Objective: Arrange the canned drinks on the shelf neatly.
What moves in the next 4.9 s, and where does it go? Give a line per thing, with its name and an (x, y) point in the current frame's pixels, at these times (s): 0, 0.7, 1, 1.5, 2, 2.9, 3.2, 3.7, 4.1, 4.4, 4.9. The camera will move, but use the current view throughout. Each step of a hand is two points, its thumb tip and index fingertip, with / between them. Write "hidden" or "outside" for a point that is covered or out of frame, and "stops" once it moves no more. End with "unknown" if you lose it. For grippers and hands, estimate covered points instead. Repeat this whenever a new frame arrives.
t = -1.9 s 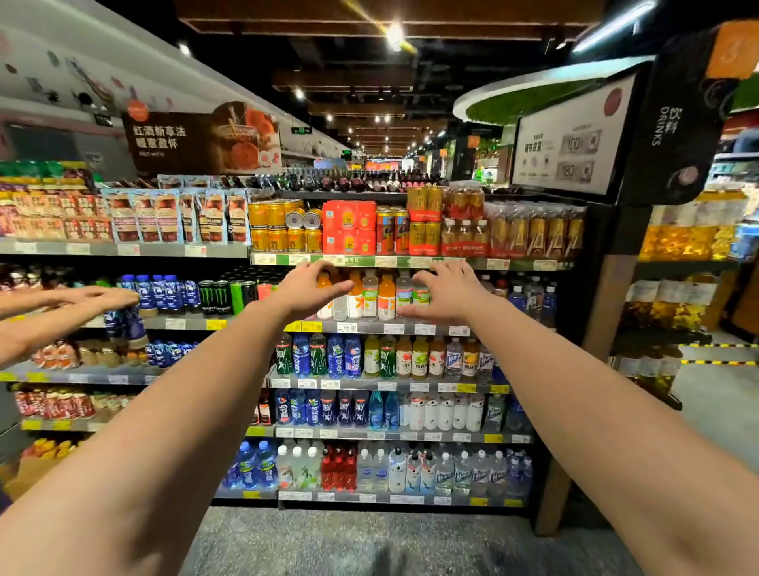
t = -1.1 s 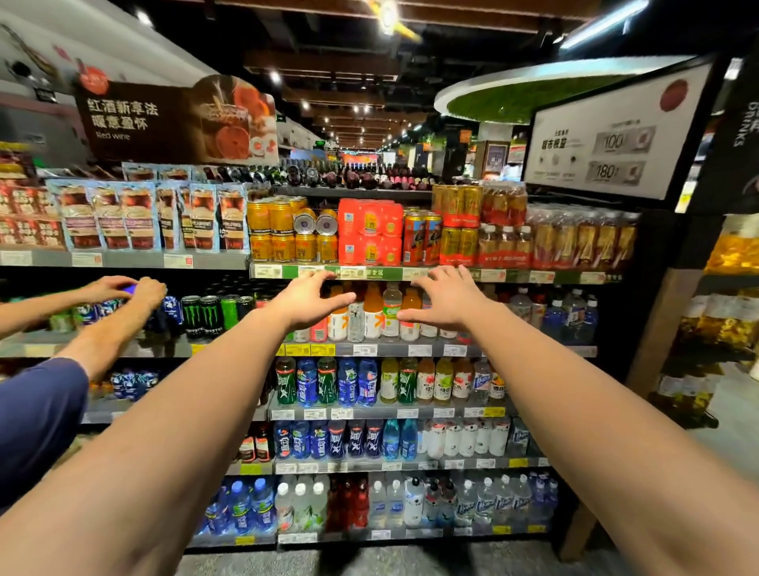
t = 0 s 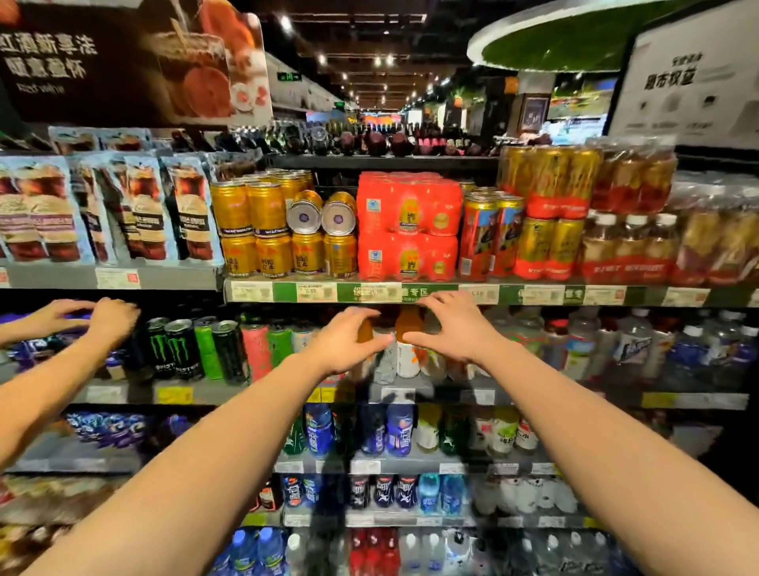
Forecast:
green Monster can: (209, 349) (209, 349) (209, 349) (209, 349) (211, 338) (203, 347) (179, 342) (161, 347) (169, 349) (191, 344) (212, 342)
black Monster can: (231, 352) (231, 352) (231, 352) (231, 352) (221, 341) (217, 335) (207, 336) (182, 326) (175, 323) (173, 315) (173, 315)
left hand: (392, 337)/(377, 314) (294, 354)/(290, 341) (266, 349)/(261, 337) (209, 345)/(214, 327) (202, 350)/(206, 323) (208, 358)/(196, 352) (181, 351)/(163, 353) (157, 354)/(133, 357) (169, 359)/(148, 356) (192, 355)/(172, 353) (222, 351)/(203, 346)
right hand: (405, 334)/(418, 300) (302, 357)/(329, 336) (271, 352)/(296, 337) (225, 350)/(241, 321) (222, 345)/(226, 326) (225, 352)/(229, 340) (214, 346)/(220, 333) (199, 341)/(208, 329) (190, 340)/(207, 326) (222, 333)/(226, 329) (264, 343)/(268, 338)

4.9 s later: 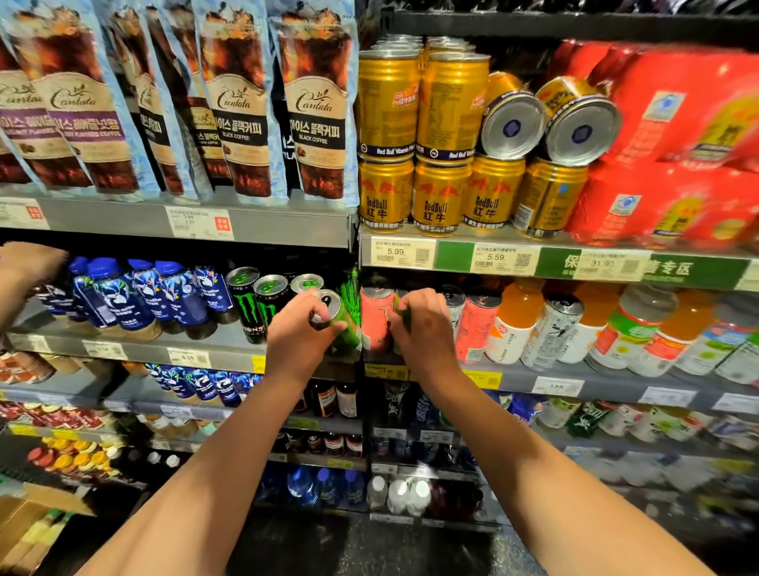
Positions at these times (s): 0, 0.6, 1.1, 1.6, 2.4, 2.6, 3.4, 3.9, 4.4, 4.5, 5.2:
green Monster can: (337, 321) (346, 318) (343, 307) stops
green Monster can: (407, 316) (405, 320) (409, 316) (411, 326) (420, 337) (417, 324) (374, 313) (381, 310) stops
pink Monster can: (377, 318) (377, 318) (377, 318) (381, 315) (372, 331) (355, 331) (325, 344) (360, 344) (389, 344) stops
white Monster can: (451, 309) (451, 309) (451, 309) (451, 309) (451, 309) (451, 309) (451, 309) (451, 309) (445, 321) (445, 320) (453, 332)
left hand: (345, 329)/(324, 325) (354, 317)/(339, 299) (364, 320)/(365, 295) (378, 322)/(379, 311) (398, 338)/(372, 316) (375, 336)/(342, 311) (328, 345)/(303, 328) (361, 345)/(334, 323) (392, 342)/(368, 322) (391, 343)/(368, 323) (400, 344)/(371, 320)
right hand: (397, 318)/(404, 312) (415, 330)/(414, 310) (409, 338)/(411, 317) (397, 341)/(418, 330) (396, 343)/(428, 319) (396, 335)/(423, 309) (359, 308)/(390, 285) (384, 324)/(396, 313) (444, 325)/(459, 294) (442, 323)/(452, 296) (430, 340)/(462, 317)

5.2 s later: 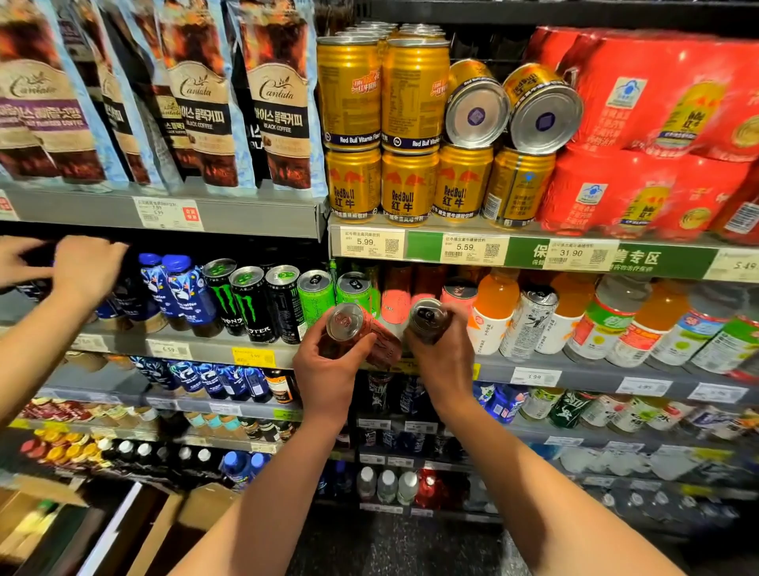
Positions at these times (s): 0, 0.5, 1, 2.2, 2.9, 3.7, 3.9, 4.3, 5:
pink Monster can: (363, 333) (392, 310) (395, 306) (390, 306) stops
white Monster can: (426, 323) (494, 343) (558, 361) (581, 380) (584, 398) (509, 333) (489, 318) (466, 310) (457, 309)
pink Monster can: (459, 299) (459, 299) (459, 299) (459, 299) (448, 310) (427, 307) (428, 308) (420, 309) (421, 304)
left hand: (371, 335)/(343, 311) (414, 317)/(388, 295) (422, 303)/(393, 286) (432, 297)/(394, 295) (472, 313)/(432, 300) (448, 312)/(409, 294) (448, 317)/(412, 291) (440, 319)/(419, 304) (431, 316)/(406, 297)
right hand: (404, 331)/(436, 307) (486, 350)/(530, 327) (555, 364)/(597, 344) (580, 377)/(615, 353) (586, 399)/(618, 369) (503, 345)/(538, 313) (478, 328)/(515, 296) (451, 312)/(485, 283) (443, 306)/(480, 287)

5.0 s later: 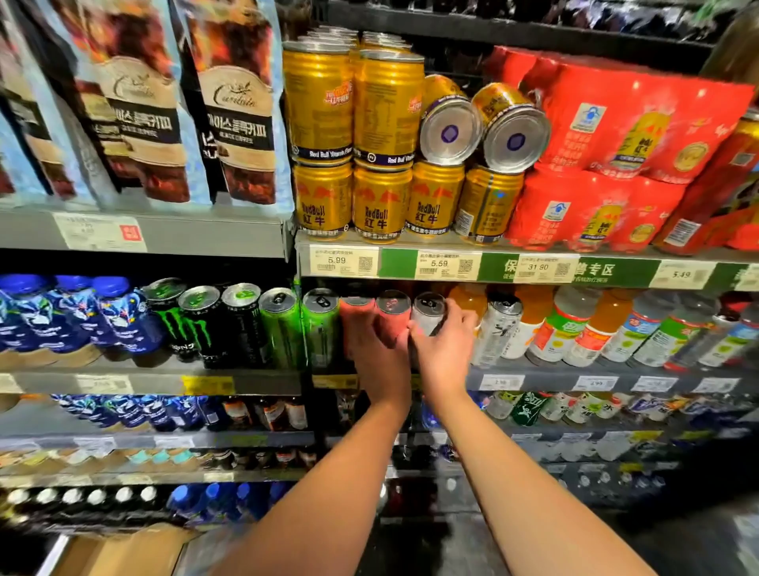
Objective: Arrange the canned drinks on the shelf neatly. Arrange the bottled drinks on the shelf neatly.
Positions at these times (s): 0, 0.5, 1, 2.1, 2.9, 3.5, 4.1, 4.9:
white Monster can: (496, 331) (496, 331) (499, 326) (587, 359) (627, 397) (516, 334) (462, 328) (466, 320)
orange drink bottle with white label: (467, 305) (467, 305) (467, 305) (471, 321) (477, 321) (421, 358) (411, 363) (446, 353)
left hand: (404, 331)/(377, 312) (408, 327)/(378, 311) (455, 350)/(433, 341) (487, 340)/(462, 320) (501, 333)/(460, 318) (453, 372)/(401, 349) (442, 382)/(399, 357) (474, 378)/(437, 342)
right hand: (414, 320)/(449, 299) (417, 321)/(450, 298) (482, 338)/(515, 319) (602, 367)/(637, 344) (645, 409)/(682, 379) (520, 341)/(541, 315) (460, 322)/(482, 295) (467, 329)/(482, 317)

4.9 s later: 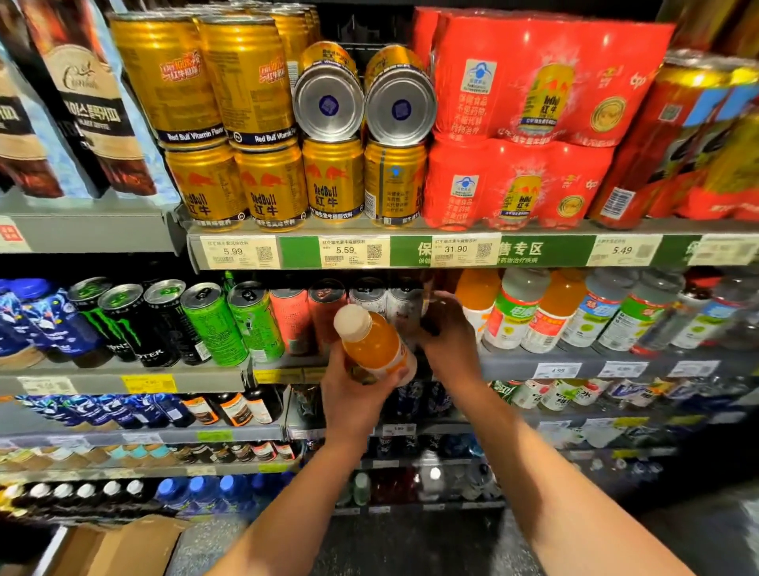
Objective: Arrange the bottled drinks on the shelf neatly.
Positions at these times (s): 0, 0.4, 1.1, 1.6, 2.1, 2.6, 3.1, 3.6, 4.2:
orange drink bottle with white label: (375, 344) (423, 334) (437, 308) (437, 310) (436, 309) (442, 307) (439, 313) stops
clear bottle with green label: (514, 309) (514, 309) (514, 309) (514, 309) (519, 301) (521, 298) (526, 318) (624, 358) (708, 364)
left hand: (404, 370)/(365, 333) (454, 349)/(413, 330) (471, 324)/(423, 309) (467, 320)/(427, 315) (467, 328)/(426, 318) (460, 321)/(435, 327) (449, 340)/(426, 329) (552, 330)/(532, 325) (586, 319)/(546, 302)
right hand: (402, 318)/(418, 305) (490, 324)/(500, 317) (523, 333)/(524, 332) (534, 323)/(543, 315) (505, 298)/(542, 288) (505, 302)/(545, 287) (501, 327)/(547, 309) (622, 362)/(659, 344) (745, 372)/(725, 350)

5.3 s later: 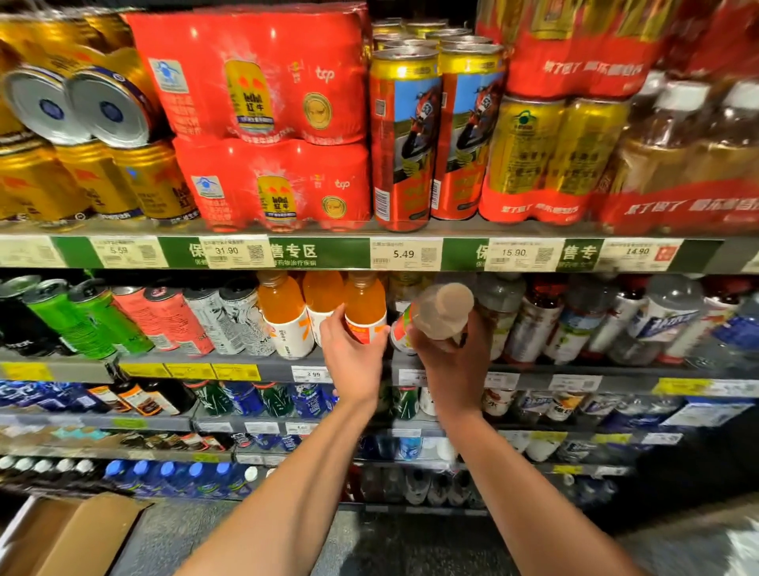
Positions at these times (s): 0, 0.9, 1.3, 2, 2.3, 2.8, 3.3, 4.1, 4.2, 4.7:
clear bottle with green label: (432, 317) (408, 302) (406, 309) stops
clear bottle with green label: (499, 314) (499, 314) (499, 314) (499, 314) (499, 314) (501, 309) (554, 351) (663, 388) (664, 389) (648, 382)
clear bottle with blue label: (449, 309) (449, 309) (449, 309) (449, 309) (449, 309) (449, 309) (450, 310) (455, 310) (457, 310) (490, 314)
left hand: (387, 325)/(342, 305) (375, 325)/(345, 313) (368, 333)/(346, 323) (441, 338)/(417, 322) (455, 335)/(428, 311) (457, 336)/(430, 307) (464, 334)/(431, 308) (483, 321)/(438, 304) (484, 322)/(440, 305) (516, 336)/(478, 310)
right hand: (410, 328)/(448, 302) (384, 305)/(421, 305) (399, 337)/(427, 330) (482, 319)/(534, 296) (480, 318)/(524, 288) (476, 310)/(527, 292) (526, 352)/(569, 336) (656, 394)/(686, 383) (660, 397)/(690, 388) (644, 391)/(676, 376)

